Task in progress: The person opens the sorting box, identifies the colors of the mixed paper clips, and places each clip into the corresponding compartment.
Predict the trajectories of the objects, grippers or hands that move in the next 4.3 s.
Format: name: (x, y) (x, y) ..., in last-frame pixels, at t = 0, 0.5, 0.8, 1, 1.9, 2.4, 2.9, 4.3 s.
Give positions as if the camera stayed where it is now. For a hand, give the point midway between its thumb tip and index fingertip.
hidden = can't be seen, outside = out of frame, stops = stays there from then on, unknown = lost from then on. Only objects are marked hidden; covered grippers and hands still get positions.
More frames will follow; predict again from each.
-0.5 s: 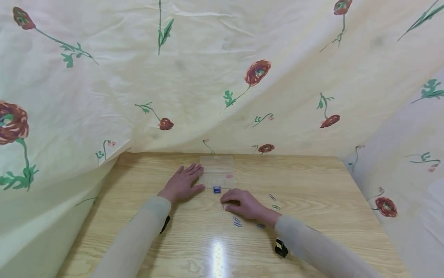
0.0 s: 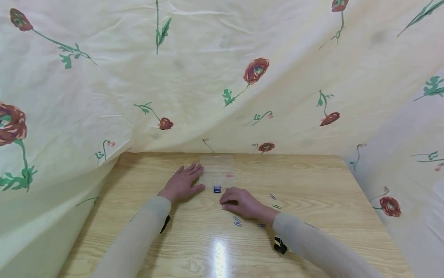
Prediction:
pink paper clip: (223, 207) (222, 208) (222, 208) (222, 207) (222, 205) (221, 205) (225, 193) (229, 179)
right hand: (228, 206) (229, 209) (228, 209) (229, 209) (229, 207) (228, 206) (232, 193) (239, 179)

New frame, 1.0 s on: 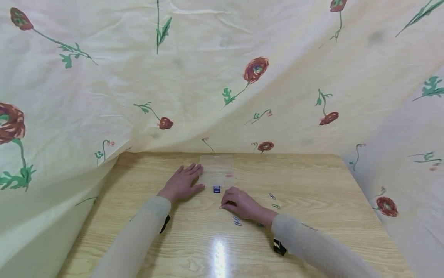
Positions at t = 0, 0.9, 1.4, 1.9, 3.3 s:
pink paper clip: (222, 206) (222, 204) (221, 204) (225, 193) (229, 178)
right hand: (229, 208) (229, 206) (228, 205) (232, 192) (239, 178)

